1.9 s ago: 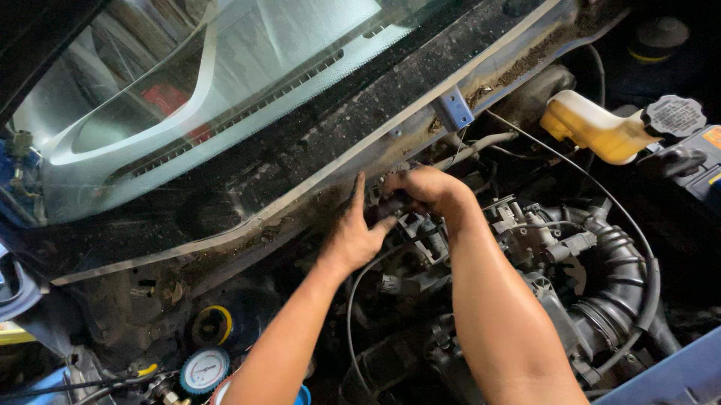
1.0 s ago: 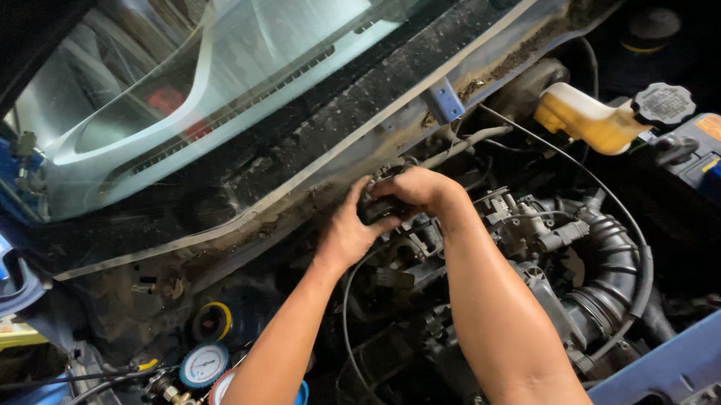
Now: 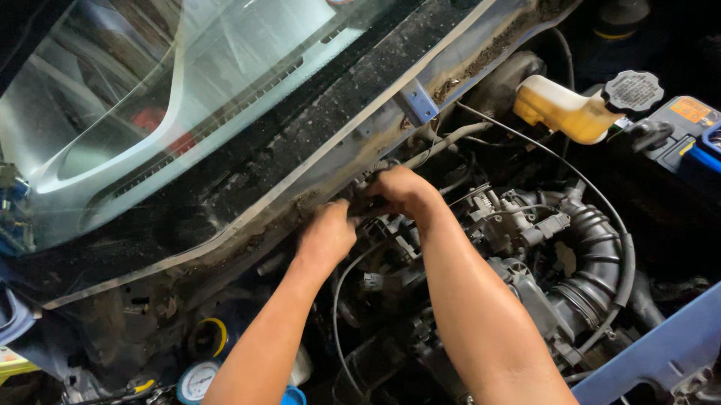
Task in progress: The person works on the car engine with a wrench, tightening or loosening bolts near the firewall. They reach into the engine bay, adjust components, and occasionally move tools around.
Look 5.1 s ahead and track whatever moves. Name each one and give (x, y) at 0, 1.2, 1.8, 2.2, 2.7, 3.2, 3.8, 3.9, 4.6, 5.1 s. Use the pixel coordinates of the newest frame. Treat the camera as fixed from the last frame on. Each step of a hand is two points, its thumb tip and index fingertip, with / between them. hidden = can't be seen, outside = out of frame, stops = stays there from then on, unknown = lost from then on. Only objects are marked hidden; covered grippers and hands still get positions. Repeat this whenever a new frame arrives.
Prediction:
metal ratchet wrench: (355, 218) (331, 213) (335, 214) (325, 222) (328, 205) (322, 216) (320, 222) (331, 207) (343, 215) (320, 225)
left hand: (355, 219)/(348, 209) (319, 230)/(309, 226) (325, 237)/(323, 225) (337, 225)/(337, 226) (349, 208)/(348, 204) (340, 222)/(342, 222) (338, 221)/(341, 225) (346, 211)/(346, 211) (341, 232)/(343, 221) (354, 214)/(354, 218)
right hand: (365, 190)/(363, 188) (361, 189)/(359, 185) (365, 189)/(363, 190) (369, 184)/(361, 192) (370, 175)/(359, 186) (366, 178)/(357, 188) (361, 183)/(352, 192) (363, 186)/(351, 189) (357, 191)/(354, 195) (362, 183)/(356, 190)

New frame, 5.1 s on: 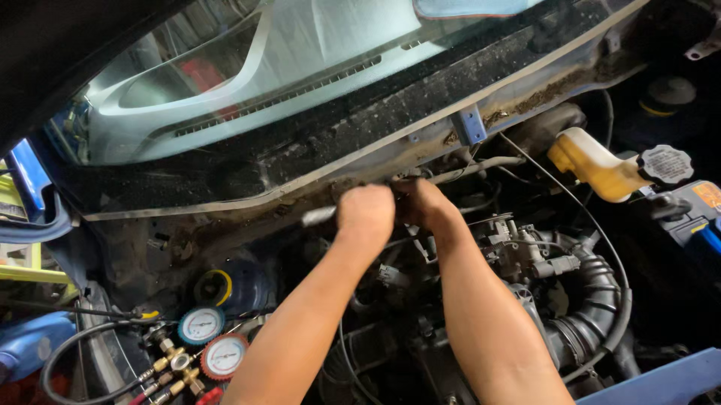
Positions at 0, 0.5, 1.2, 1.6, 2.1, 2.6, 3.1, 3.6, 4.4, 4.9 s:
metal ratchet wrench: (344, 209) (353, 203) (374, 209) (349, 200) (353, 199) (343, 213) (333, 220) (328, 236) (336, 185) (337, 186)
left hand: (378, 206)/(377, 209) (389, 200)/(386, 197) (374, 206)/(379, 194) (389, 192)/(388, 195) (394, 196)/(393, 197) (388, 206)/(388, 203) (391, 213)/(376, 198) (393, 224)/(366, 217) (343, 196)/(328, 179) (343, 192)/(329, 177)

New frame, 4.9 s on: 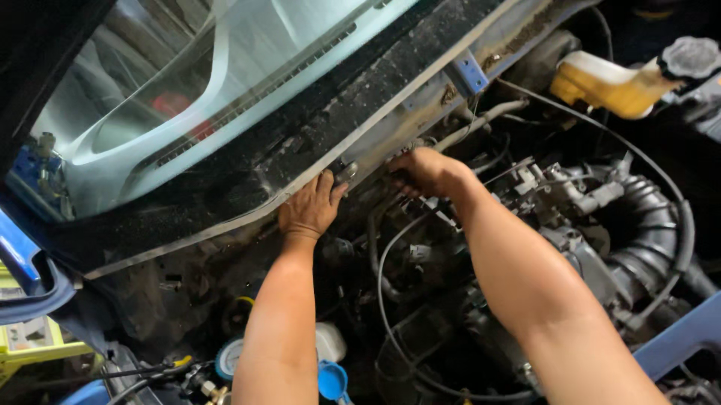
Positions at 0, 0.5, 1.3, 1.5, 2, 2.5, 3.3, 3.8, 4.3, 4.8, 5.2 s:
right hand: (389, 165)/(389, 173) (399, 169)/(393, 164) (392, 166)/(393, 170) (394, 164)/(394, 159) (390, 165)/(400, 162) (398, 174)/(403, 168) (388, 167)/(389, 155) (396, 173)/(400, 168) (391, 162)/(391, 157) (393, 165)/(393, 165) (395, 168)/(397, 163)

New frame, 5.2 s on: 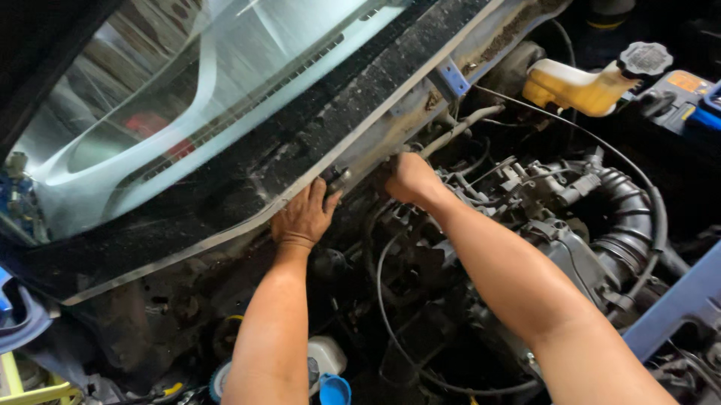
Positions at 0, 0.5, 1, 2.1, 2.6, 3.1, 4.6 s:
metal ratchet wrench: (335, 183) (336, 184) (334, 188) (336, 186) (337, 188) (338, 185) (331, 200)
left hand: (338, 194)/(318, 184) (338, 194)/(318, 187) (338, 197)/(318, 189) (341, 196)/(321, 185) (341, 195)/(321, 184) (343, 195)/(323, 186) (381, 196)/(369, 194)
right hand: (388, 175)/(390, 170) (386, 189)/(371, 175) (387, 181)/(380, 177) (383, 168)/(384, 180) (385, 185)/(384, 180) (386, 169)/(381, 167) (375, 178)/(370, 171)

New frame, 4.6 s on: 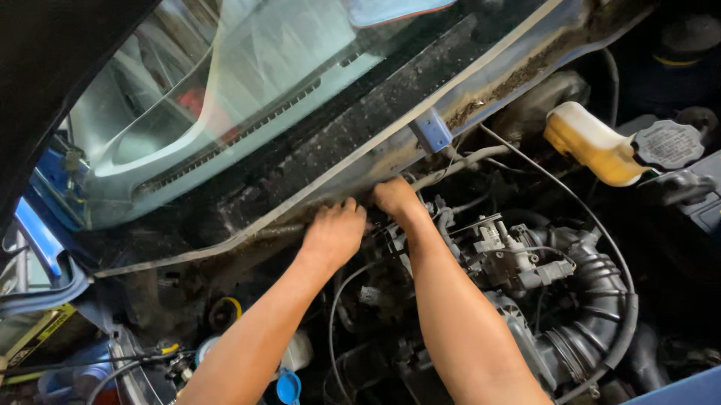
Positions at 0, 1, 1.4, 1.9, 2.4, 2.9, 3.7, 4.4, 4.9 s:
metal ratchet wrench: (315, 225) (319, 262) (340, 240) (325, 253) (321, 247) (323, 251) (330, 247) (327, 246) (341, 244)
left hand: (364, 226)/(353, 222) (363, 240)/(359, 235) (377, 227)/(373, 219) (373, 230)/(361, 211) (372, 217)/(366, 211) (378, 227)/(364, 211) (382, 229)/(358, 190) (314, 260)/(311, 250) (321, 269)/(333, 241)
right hand: (371, 199)/(370, 190) (371, 213)/(369, 205) (382, 201)/(381, 205) (372, 204)/(371, 204) (377, 199)/(375, 203) (380, 199)/(376, 197) (380, 199)/(375, 205) (376, 197)/(375, 202) (379, 201)/(378, 195)

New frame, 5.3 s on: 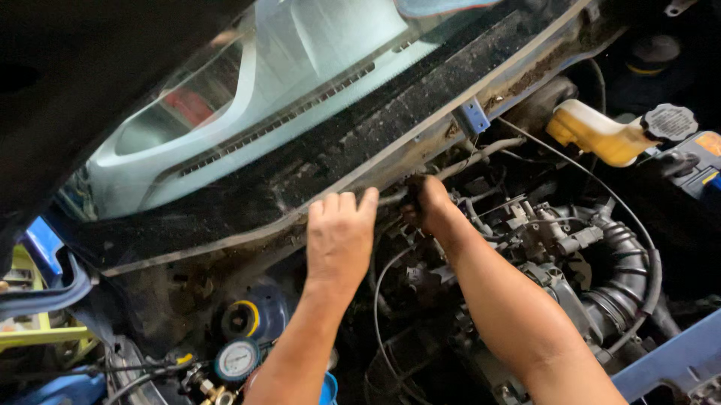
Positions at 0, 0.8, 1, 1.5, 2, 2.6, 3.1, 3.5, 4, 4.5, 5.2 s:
metal ratchet wrench: (372, 204) (365, 208) (359, 231) (365, 211) (364, 227) (365, 233) (364, 225) (362, 206) (370, 223) (373, 233) (373, 232)
left hand: (354, 220)/(364, 195) (354, 225)/(357, 211) (342, 253)/(349, 236) (369, 220)/(368, 218) (342, 248)/(353, 222) (346, 259)/(360, 223) (349, 239)/(360, 220) (376, 208)/(374, 211) (366, 231)/(363, 219) (358, 236)/(362, 221) (360, 241)/(365, 227)
right hand: (409, 178)/(409, 187) (399, 185)/(395, 192) (392, 186)/(395, 177) (401, 183)/(395, 191) (401, 185)/(393, 190) (394, 189)/(389, 193) (396, 184)/(387, 186) (398, 184)/(390, 192) (396, 184)/(388, 187) (391, 187)/(393, 181) (388, 189)/(391, 179)

